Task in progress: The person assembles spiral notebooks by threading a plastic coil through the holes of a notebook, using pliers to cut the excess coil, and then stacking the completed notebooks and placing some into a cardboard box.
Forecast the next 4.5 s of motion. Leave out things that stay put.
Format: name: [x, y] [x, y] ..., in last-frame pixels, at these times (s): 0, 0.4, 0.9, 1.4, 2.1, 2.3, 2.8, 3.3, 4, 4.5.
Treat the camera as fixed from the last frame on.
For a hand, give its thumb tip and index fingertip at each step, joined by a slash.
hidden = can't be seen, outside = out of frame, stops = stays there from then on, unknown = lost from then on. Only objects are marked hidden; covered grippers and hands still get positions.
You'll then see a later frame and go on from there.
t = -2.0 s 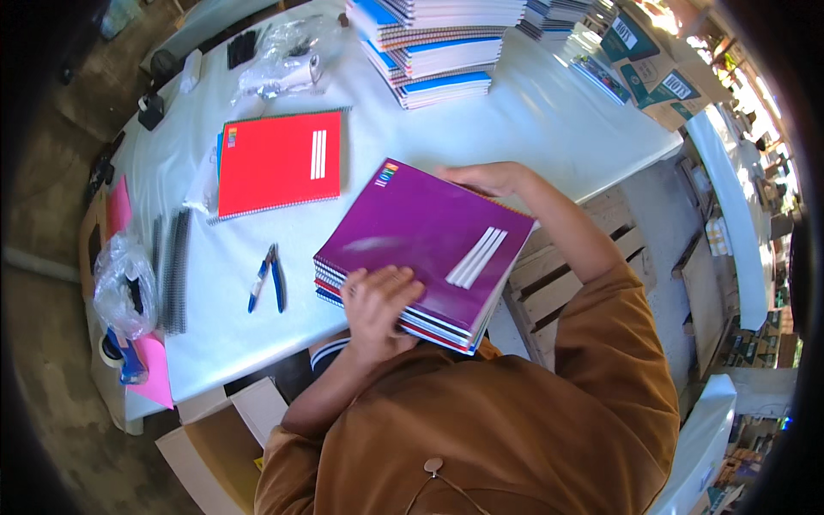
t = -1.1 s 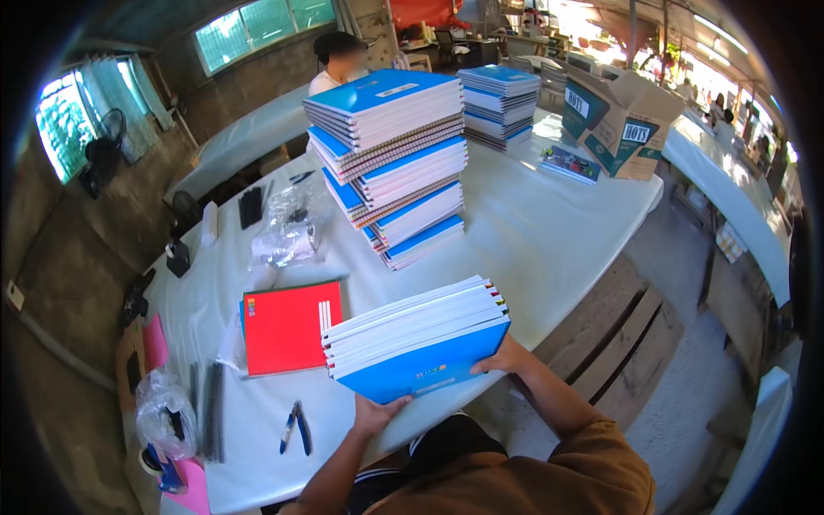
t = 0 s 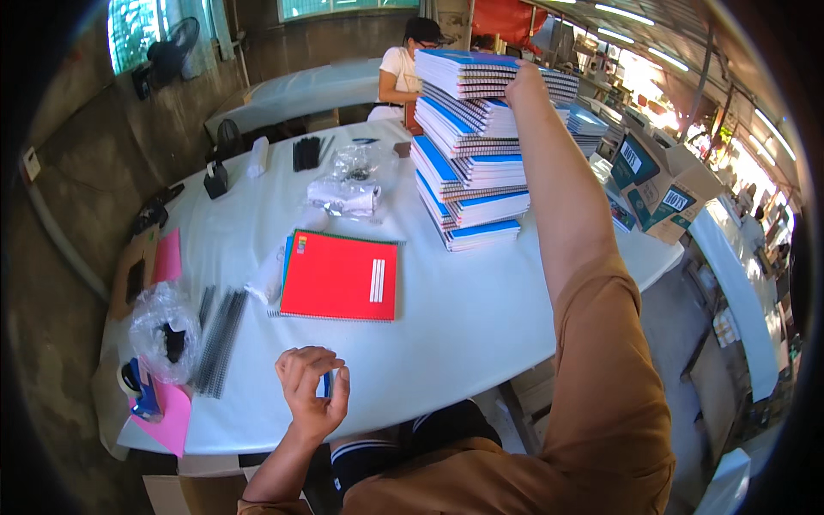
stack of spiral notebooks with purple and blue outer covers: [466, 72] [459, 99] [459, 99] [459, 99] [459, 99] [459, 99] [459, 99] hidden hidden hidden
small stack of spiral notebooks with red cover: [340, 277] [347, 272] [366, 276] [476, 296] [484, 306] [482, 306] [484, 301] [470, 313] stops
left hand: [342, 368]/[338, 365] [285, 289]/[268, 286] [329, 277]/[310, 285] [435, 286]/[426, 291] [442, 345]/[426, 299] [437, 345]/[423, 302] [444, 339]/[427, 302] [353, 415]/[328, 393] outside outside
right hand: [519, 56]/[516, 78] [499, 93]/[494, 85] [405, 279]/[424, 273] [525, 329]/[541, 310] [511, 357]/[541, 330] [517, 358]/[541, 331] [524, 352]/[543, 332] [389, 390]/[388, 357] [292, 416]/[271, 380] [289, 422]/[275, 378]

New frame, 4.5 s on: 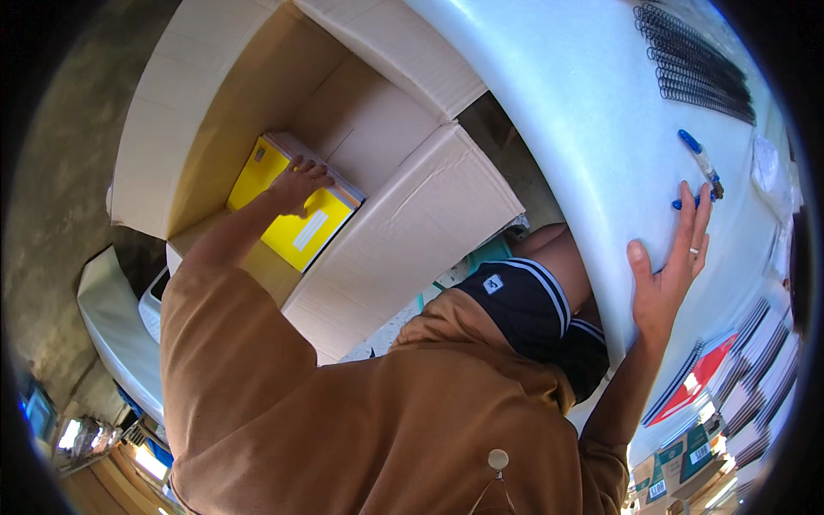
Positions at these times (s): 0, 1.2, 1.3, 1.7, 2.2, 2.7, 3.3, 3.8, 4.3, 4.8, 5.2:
stack of unbound notebooks with yellow and purple covers: [295, 201] [294, 201] [294, 201] [293, 201] [294, 201] [294, 203] [290, 204] [295, 202] [290, 200] [242, 231] outside
orange notebook: hidden hidden hidden hidden hidden hidden hidden hidden hidden [244, 216] outside
left hand: [303, 215]/[329, 181] [312, 211]/[333, 185] [312, 213]/[332, 187] [319, 215]/[326, 188] [316, 212]/[331, 182] [310, 213]/[325, 196] [312, 215]/[326, 192] [313, 214]/[337, 185] [309, 215]/[333, 185] [248, 249]/[261, 231] unknown

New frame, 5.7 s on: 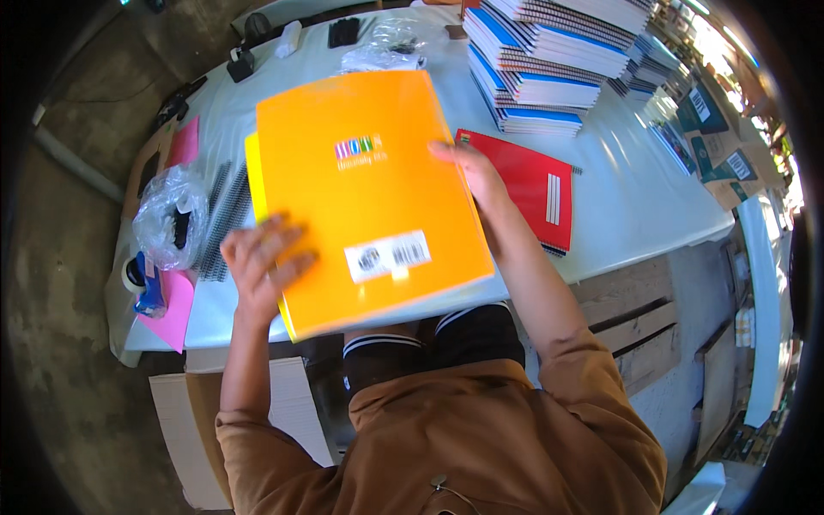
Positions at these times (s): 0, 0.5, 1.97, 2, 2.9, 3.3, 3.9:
stack of unbound notebooks with yellow and purple covers: [367, 206] [354, 166] [347, 192] [348, 192] [350, 168] stops
orange notebook: [371, 200] [353, 157] [331, 161] [332, 160] [337, 166] [325, 147] [375, 255]
left hand: [299, 256]/[308, 252] [335, 239]/[333, 194] [321, 193]/[322, 200] [322, 193]/[323, 200] [327, 199]/[325, 197] [309, 184]/[306, 166] [282, 248]/[239, 228]
right hand: [431, 149]/[407, 146] [382, 156]/[398, 152] [362, 206]/[386, 170] [360, 211]/[385, 172] [366, 200]/[375, 194] [354, 203]/[398, 189] [441, 237]/[431, 219]

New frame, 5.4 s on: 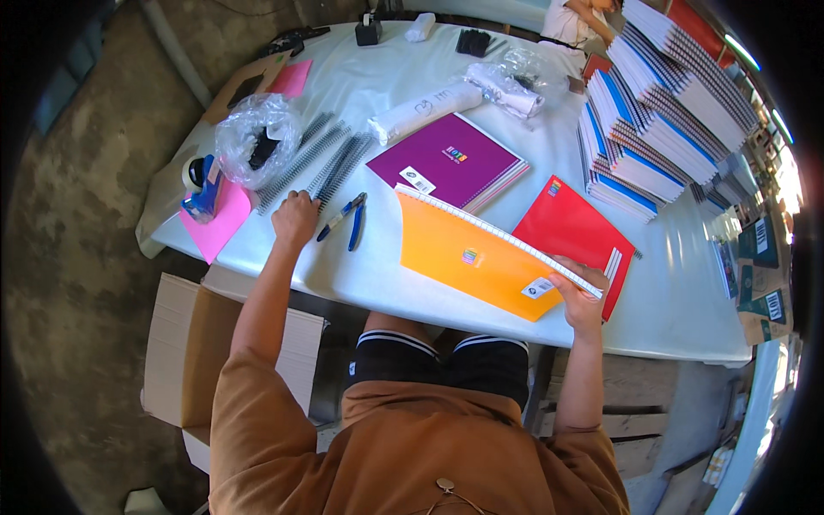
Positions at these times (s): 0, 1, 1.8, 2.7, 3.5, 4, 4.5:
orange notebook: [483, 256] [486, 256] [473, 265] [479, 267] [492, 273] [485, 274] [458, 276]
black spiral coil: [337, 171] [368, 209] hidden [376, 191] hidden hidden hidden
left hand: [317, 200]/[304, 203] [380, 189]/[372, 206] [333, 223]/[337, 183] [381, 205]/[377, 186] [400, 194]/[386, 181] [381, 215]/[375, 190] [418, 256]/[413, 200]
right hand: [550, 281]/[552, 259] [553, 279]/[558, 257] [515, 280]/[513, 255] [516, 284]/[512, 261] [510, 293]/[510, 265] [505, 302]/[507, 271] [479, 320]/[481, 288]

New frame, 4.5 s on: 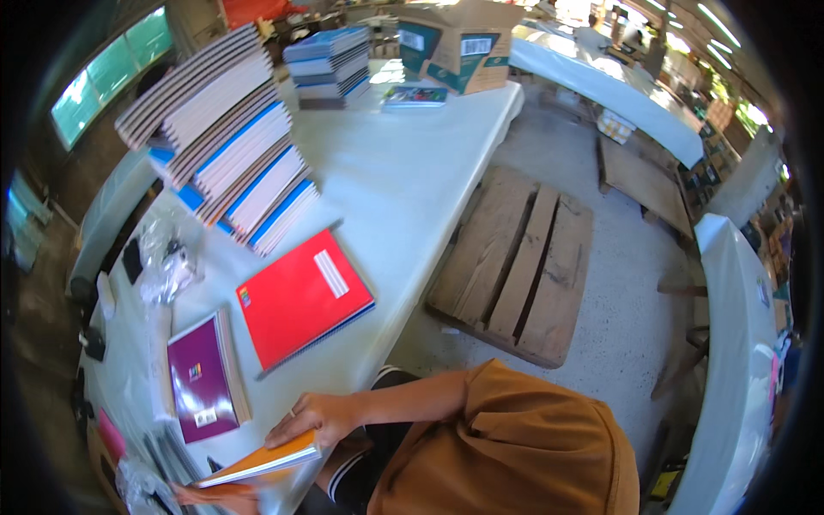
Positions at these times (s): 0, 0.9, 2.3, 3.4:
orange notebook: [259, 465] [255, 426] [264, 409] [267, 441]
black spiral coil: hidden [187, 459] [185, 451] [204, 473]
left hand: [259, 458]/[209, 450] [160, 438]/[174, 445] [176, 451]/[192, 462] [290, 472]/[213, 473]
right hand: [304, 457]/[275, 449] [289, 400]/[273, 390] [294, 369]/[282, 362] [305, 415]/[280, 409]

